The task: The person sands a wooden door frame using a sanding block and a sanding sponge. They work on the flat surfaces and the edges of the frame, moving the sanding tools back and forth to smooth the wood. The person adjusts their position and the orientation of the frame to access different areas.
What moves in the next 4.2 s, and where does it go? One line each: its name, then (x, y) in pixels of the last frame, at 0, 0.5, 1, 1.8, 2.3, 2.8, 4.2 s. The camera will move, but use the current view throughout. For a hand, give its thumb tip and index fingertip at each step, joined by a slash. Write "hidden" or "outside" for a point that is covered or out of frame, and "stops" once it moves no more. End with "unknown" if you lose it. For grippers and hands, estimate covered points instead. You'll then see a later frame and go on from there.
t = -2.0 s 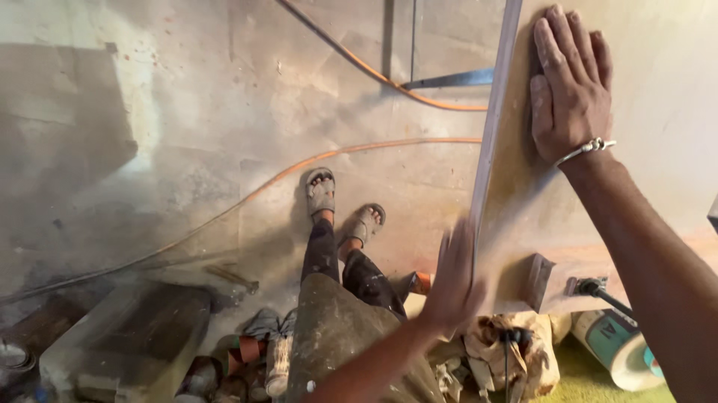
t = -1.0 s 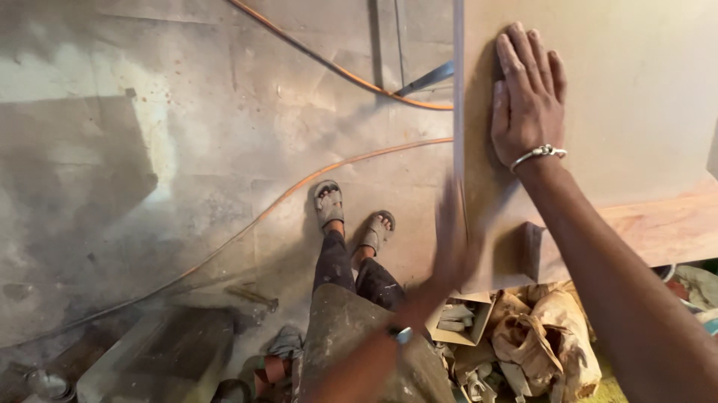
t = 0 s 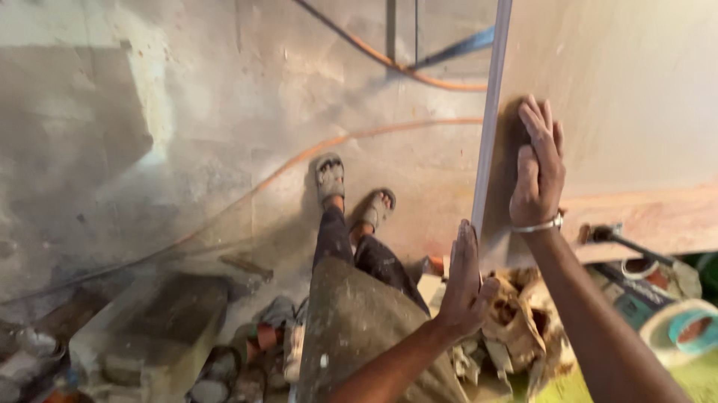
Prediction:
left hand: (499, 258)/(467, 211) (504, 260)/(473, 211) (520, 107)/(488, 56) outside outside outside outside
right hand: (525, 151)/(521, 110) (513, 117)/(509, 67) outside outside outside outside unknown

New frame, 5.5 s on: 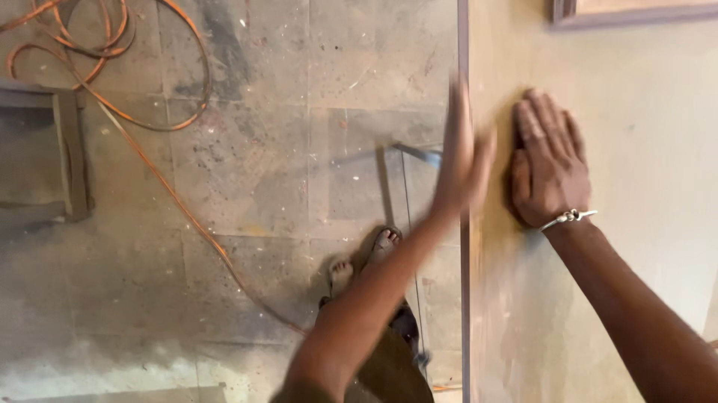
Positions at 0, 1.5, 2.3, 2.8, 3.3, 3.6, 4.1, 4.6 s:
folded brown sandpaper: hidden (471, 23) (462, 59) (469, 13) outside (435, 137) hidden hidden
left hand: (487, 131)/(456, 83) (504, 15)/outside (491, 35)/outside outside outside (494, 134)/(460, 85) (484, 296)/(458, 251) (482, 245)/(460, 201)
right hand: (527, 157)/(531, 104) (522, 104)/(520, 59) (520, 103)/(519, 56) (522, 98)/(517, 53) (520, 100)/(517, 50) (521, 96)/(518, 47) (521, 109)/(516, 61) (520, 111)/(516, 59)

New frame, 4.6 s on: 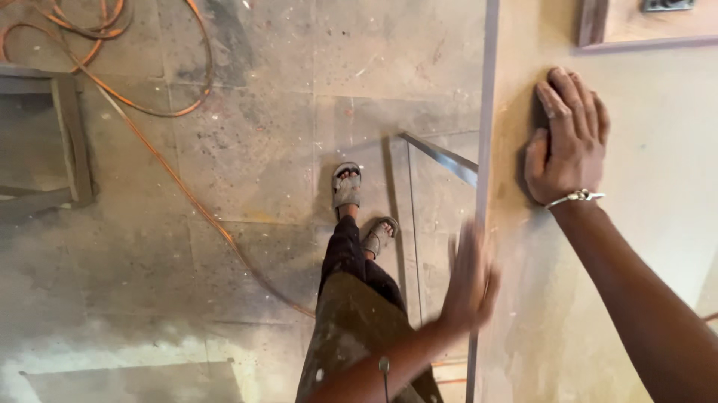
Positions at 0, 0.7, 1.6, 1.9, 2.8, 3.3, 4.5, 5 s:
left hand: (497, 258)/(478, 216) outside outside outside outside (690, 8)/outside (600, 8)/outside outside
right hand: (543, 137)/(543, 87) (546, 133)/(553, 84) (626, 47)/(647, 65) (661, 44)/(666, 59) outside outside unknown

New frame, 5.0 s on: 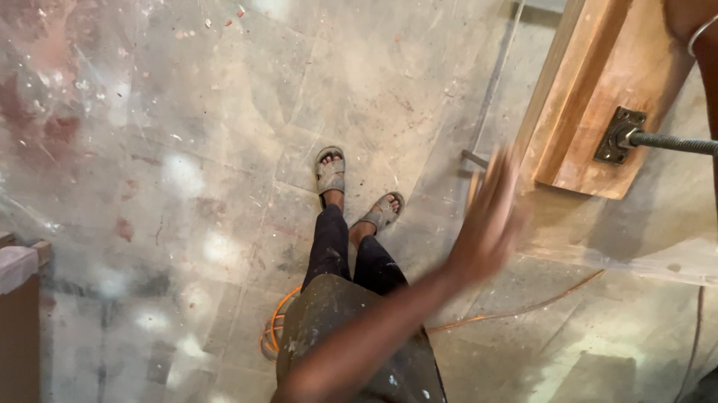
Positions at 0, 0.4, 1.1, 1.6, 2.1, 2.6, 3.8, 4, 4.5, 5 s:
long wooden door panel with bolted end blocks: (639, 196) (639, 196) (639, 196) (639, 196) (639, 196) (639, 196) (639, 196) (639, 196) (639, 196) outside
folded brown sandpaper: (473, 190) hidden hidden hidden outside hidden outside outside outside outside
left hand: (520, 214)/(504, 161) (513, 241)/(494, 187) (518, 247)/(501, 191) (587, 27)/outside (656, 24)/outside outside outside outside outside outside

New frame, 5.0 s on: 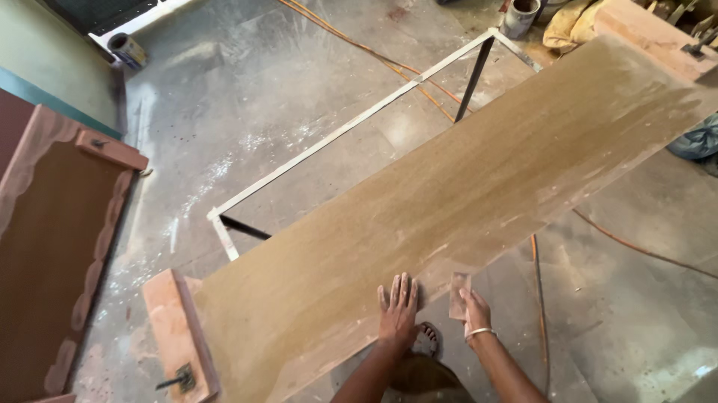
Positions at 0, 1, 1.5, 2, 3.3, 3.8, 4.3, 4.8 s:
long wooden door panel with bolted end blocks: (438, 218) (418, 136) (435, 98) (493, 68) (501, 62) (497, 64) (488, 42) (492, 51)
folded brown sandpaper: (460, 296) (421, 133) (611, 121) outside outside outside outside outside
left hand: (420, 328)/(412, 284) (375, 151)/(364, 141) (492, 49)/(473, 21) outside outside outside outside outside
right hand: (460, 287)/(456, 284) (428, 124)/(415, 120) (617, 118)/(597, 112) outside outside outside outside outside

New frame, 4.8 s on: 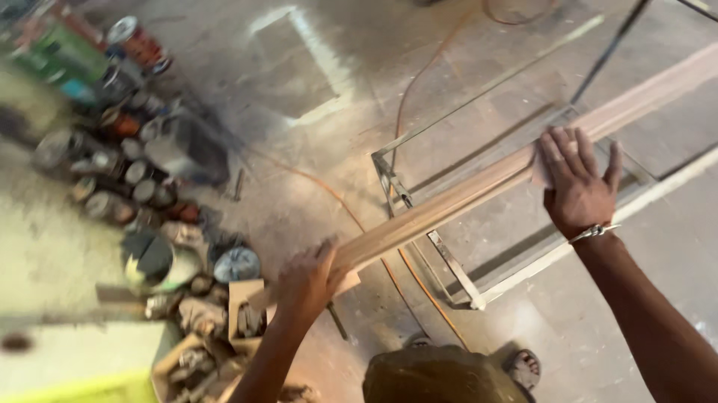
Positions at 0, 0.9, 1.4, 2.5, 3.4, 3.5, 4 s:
long wooden door panel with bolted end blocks: (516, 168) (600, 121) outside outside (611, 98) (606, 103) (524, 144)
folded brown sandpaper: (545, 163) (658, 84) outside outside (675, 48) (661, 44) (437, 147)
left hand: (347, 267)/(335, 231) (512, 169)/(494, 128) outside/(696, 22) outside (547, 104)/(516, 108) (538, 107)/(509, 115) (368, 158)/(361, 185)
right hand: (547, 192)/(522, 151) (677, 100)/(663, 62) outside outside (677, 64)/(660, 46) (678, 59)/(652, 47) (475, 165)/(445, 158)

